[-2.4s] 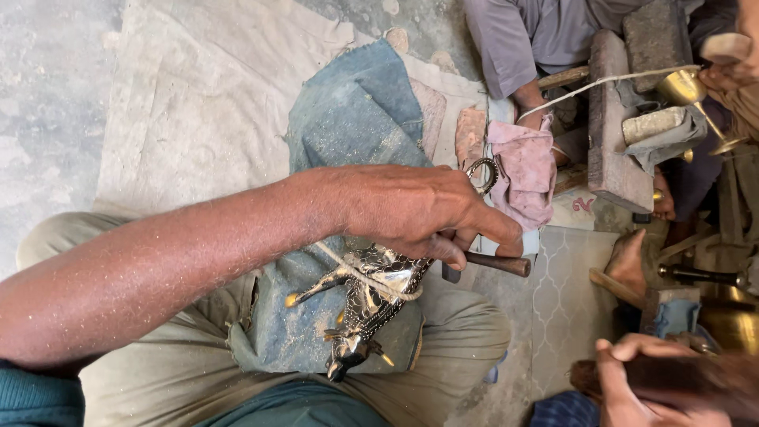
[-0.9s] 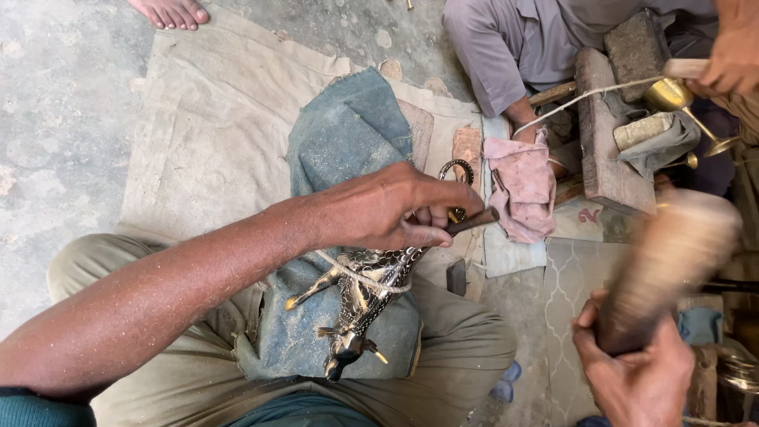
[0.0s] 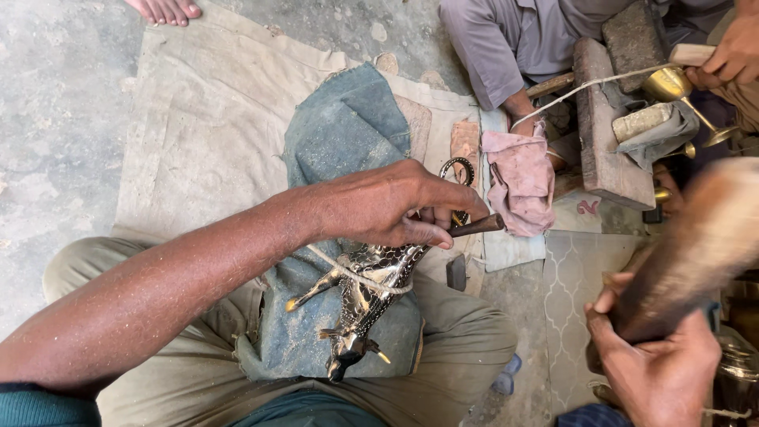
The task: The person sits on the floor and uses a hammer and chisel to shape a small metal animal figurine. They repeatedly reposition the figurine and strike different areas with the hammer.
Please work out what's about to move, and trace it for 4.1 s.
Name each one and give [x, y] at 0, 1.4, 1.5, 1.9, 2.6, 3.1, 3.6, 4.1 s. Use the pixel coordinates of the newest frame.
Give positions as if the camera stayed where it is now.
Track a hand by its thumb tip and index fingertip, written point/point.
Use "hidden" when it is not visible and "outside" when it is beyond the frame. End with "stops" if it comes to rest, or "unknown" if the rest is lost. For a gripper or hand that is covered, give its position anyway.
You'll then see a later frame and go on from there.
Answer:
small metal chisel: [472, 228] [475, 238] [475, 238] [479, 238] [476, 239] [493, 225] [472, 214] [468, 220]
wooden mallet stick: [678, 267] [657, 279] [633, 284] [715, 348] [590, 301] [684, 367] [573, 257] [578, 232]
left hand: [452, 249]/[490, 214] [456, 254]/[499, 224] [463, 257]/[505, 226] [458, 255]/[504, 222] [459, 258]/[511, 224] [478, 244]/[516, 208] [447, 236]/[480, 201] [448, 239]/[482, 201]
right hand: [594, 311]/[618, 291] [606, 334]/[622, 306] [608, 330]/[629, 304] [623, 336]/[645, 320] [617, 349]/[635, 323] [604, 337]/[628, 335] [569, 304]/[589, 276] [534, 282]/[543, 253]

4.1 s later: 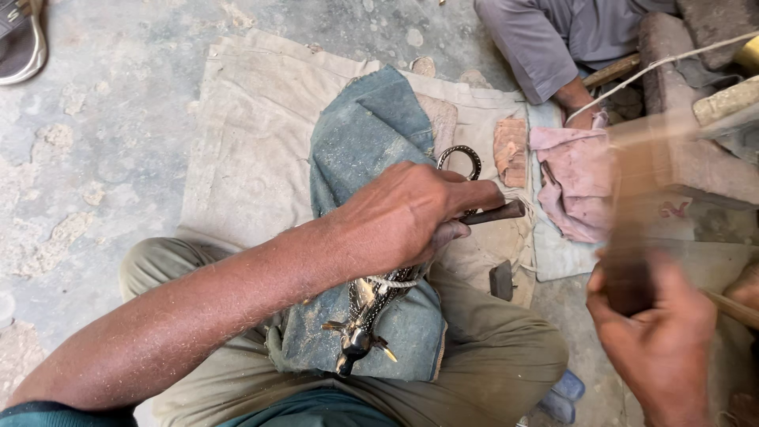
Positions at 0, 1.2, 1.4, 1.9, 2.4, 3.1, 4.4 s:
small metal chisel: [486, 216] [472, 222] [469, 224] [455, 210] [453, 210] [457, 209] [464, 214]
wooden mallet stick: [634, 231] [581, 242] [567, 248] [571, 227] [658, 176] [650, 184] [637, 221]
left hand: [466, 236]/[501, 195] [449, 240]/[478, 205] [441, 240]/[465, 213] [439, 234]/[455, 198] [436, 236]/[453, 191] [441, 239]/[460, 190] [445, 245]/[464, 193]
right hand: [581, 289]/[591, 255] [568, 294]/[581, 261] [567, 300]/[576, 276] [577, 277]/[582, 252] [600, 263]/[618, 234] [603, 271]/[603, 239] [629, 289]/[639, 248]

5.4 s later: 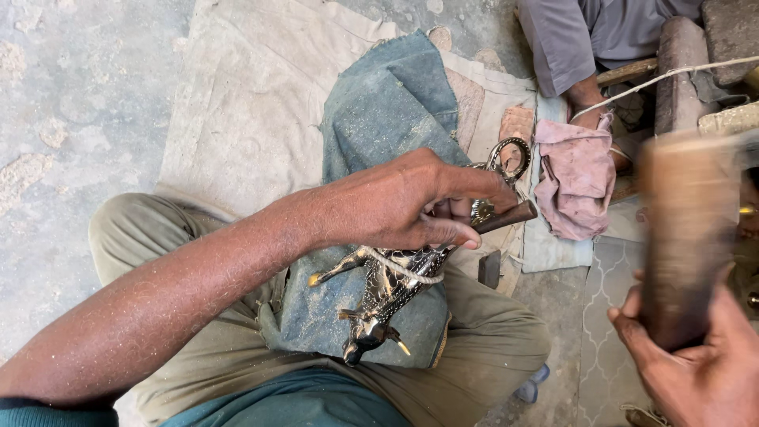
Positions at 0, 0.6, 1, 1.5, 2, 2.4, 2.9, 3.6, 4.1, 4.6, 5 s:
small metal chisel: [500, 219] [497, 216] [498, 216] [502, 215] [505, 215] [506, 214] [506, 216] [514, 194] [513, 219] [508, 218] [510, 196]
wooden mallet stick: [685, 249] [655, 241] [644, 248] [734, 265] [750, 268] [655, 251] [683, 245] [675, 263] [637, 279] [602, 274] [699, 286]
left hand: [479, 247]/[516, 201] [475, 241]/[508, 198] [476, 243]/[509, 198] [480, 243]/[517, 191] [482, 244]/[520, 196] [482, 245]/[522, 194] [488, 244]/[529, 192] [493, 224]/[526, 173] [483, 240]/[538, 206] [482, 241]/[528, 208] [488, 227]/[513, 185]
right hand: [623, 315]/[645, 281] [626, 309]/[638, 266] [677, 281]/[670, 274] [638, 309]/[659, 285] [692, 283]/[697, 280] [678, 304]/[695, 286] [691, 312]/[709, 299] [603, 325]/[633, 275] [609, 331]/[642, 306] [609, 323]/[633, 290] [602, 306]/[634, 286]

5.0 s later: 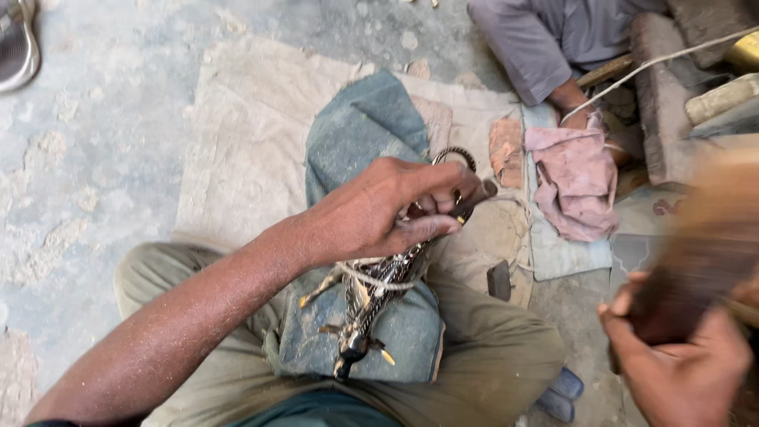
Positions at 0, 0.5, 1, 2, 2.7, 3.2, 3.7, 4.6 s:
small metal chisel: [473, 199] [465, 205] [457, 202] [458, 218] [457, 224] [447, 219] [450, 223] [457, 228]
wooden mallet stick: [694, 267] [692, 279] [687, 203] [665, 258] [528, 217] [553, 229] [576, 210] [648, 231]
left hand: [458, 231]/[474, 188] [453, 227]/[471, 187] [444, 225]/[458, 187] [443, 237]/[458, 200] [442, 246]/[462, 206] [432, 240]/[449, 201] [435, 245]/[455, 203] [443, 254]/[475, 210]
right hand: [600, 300]/[630, 275] [611, 285]/[647, 255] [606, 283]/[622, 251] [579, 265]/[603, 245] [554, 270]/[571, 226] [586, 292]/[592, 251] [562, 280]/[568, 243] [581, 298]/[600, 269]

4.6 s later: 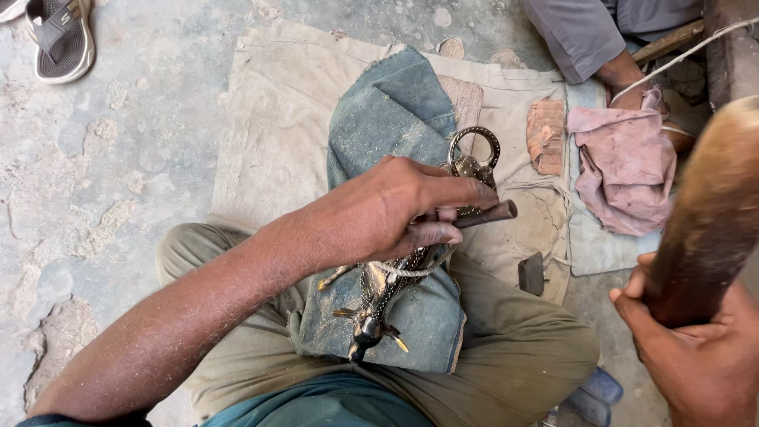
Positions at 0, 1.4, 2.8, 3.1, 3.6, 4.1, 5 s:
small metal chisel: [480, 217] [496, 211] [525, 215] [525, 219] [532, 221] [446, 191] [322, 268]
wooden mallet stick: [708, 225] [714, 290] [729, 273] [721, 344] [750, 345] [651, 326] [416, 395]
left hand: [465, 243]/[501, 198] [472, 236]/[513, 194] [501, 237]/[550, 188] [499, 238]/[553, 193] [507, 239]/[569, 199] [433, 221]/[462, 181] [325, 282]/[336, 261]
right hand: [621, 297]/[646, 266] [652, 301]/[688, 276] [674, 306]/[704, 284] [691, 310]/[724, 302] [678, 326]/[709, 312] [598, 351]/[624, 326] [447, 370]/[473, 344]

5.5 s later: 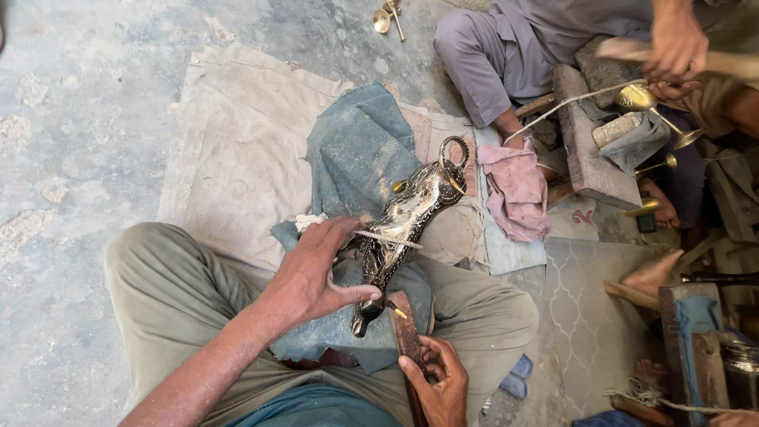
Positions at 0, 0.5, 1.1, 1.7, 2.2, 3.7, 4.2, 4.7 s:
engraved brass animal figurine: [407, 217] [406, 218] [403, 221] [402, 221] [404, 223] [452, 176] [442, 203] [429, 180]
knotted white rope: [377, 236] [377, 236] [377, 236] [377, 236] [354, 258] hidden hidden [335, 247]
left hand: [376, 299]/[359, 218] [379, 294]/[367, 232] [381, 289]/[372, 232] [362, 287]/[353, 223] [366, 295]/[341, 260] unknown
right hand: [405, 358]/[418, 340] [460, 315]/[467, 302] [447, 274]/[456, 257] [431, 297]/[439, 279] [422, 192]/[456, 161] [421, 207]/[444, 148] [403, 216]/[377, 210] [413, 233]/[397, 233]

